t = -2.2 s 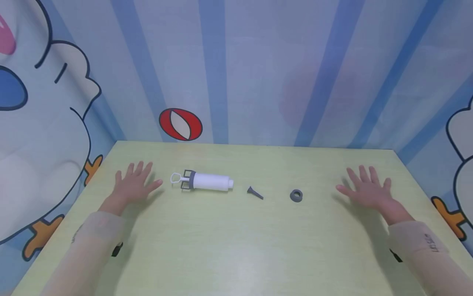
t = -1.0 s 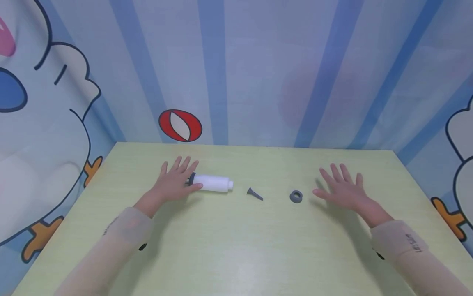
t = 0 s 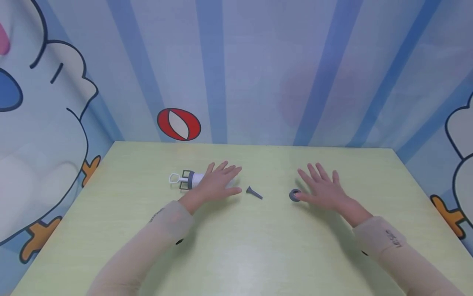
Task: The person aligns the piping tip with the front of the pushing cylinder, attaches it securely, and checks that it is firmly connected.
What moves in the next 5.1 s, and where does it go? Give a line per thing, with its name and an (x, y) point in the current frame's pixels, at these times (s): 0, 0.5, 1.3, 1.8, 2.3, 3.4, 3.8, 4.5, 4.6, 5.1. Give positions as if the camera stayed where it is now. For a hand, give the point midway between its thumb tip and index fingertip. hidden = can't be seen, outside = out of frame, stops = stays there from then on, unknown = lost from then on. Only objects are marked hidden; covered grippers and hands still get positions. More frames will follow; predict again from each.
thin gray piping tip: (253, 193) (253, 193) (255, 194) (254, 194) (255, 190) (259, 184) (262, 184) (269, 185) (270, 186) (274, 188)
gray coupler ring: (295, 195) (295, 195) (295, 195) (295, 194) (294, 194) (293, 183) (290, 182) (282, 185) (281, 186) (277, 188)
left hand: (241, 176) (249, 181) (250, 185) (249, 186) (250, 183) (252, 178) (255, 178) (261, 180) (263, 181) (267, 183)
right hand: (292, 179) (288, 181) (285, 187) (287, 191) (287, 192) (287, 181) (284, 180) (276, 184) (275, 185) (271, 186)

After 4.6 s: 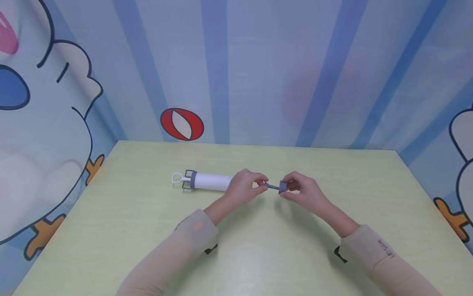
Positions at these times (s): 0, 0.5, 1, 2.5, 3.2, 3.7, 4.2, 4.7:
thin gray piping tip: (272, 187) (276, 188) (283, 191) (279, 193) (284, 191) stops
gray coupler ring: (283, 187) (279, 188) (277, 189) (272, 193) (277, 191) stops
left hand: (265, 181) (270, 184) (271, 185) (267, 189) (253, 180) (237, 178) (225, 180) (224, 182)
right hand: (277, 185) (273, 187) (272, 186) (267, 190) (271, 190) (274, 190) stops

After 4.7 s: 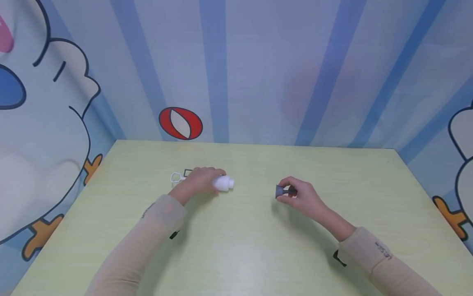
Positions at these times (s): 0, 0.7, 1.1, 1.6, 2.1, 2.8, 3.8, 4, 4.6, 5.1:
white piping syringe cylinder: (207, 181) (215, 180) (223, 183) (231, 187) (234, 190) stops
thin gray piping tip: (286, 192) (284, 191) (282, 190) (277, 191) (274, 192) stops
gray coupler ring: (279, 192) (278, 191) (275, 190) (270, 190) (266, 192) stops
left hand: (223, 182) (230, 181) (238, 185) (245, 189) (250, 191) stops
right hand: (274, 190) (272, 189) (270, 188) (266, 189) (262, 190) stops

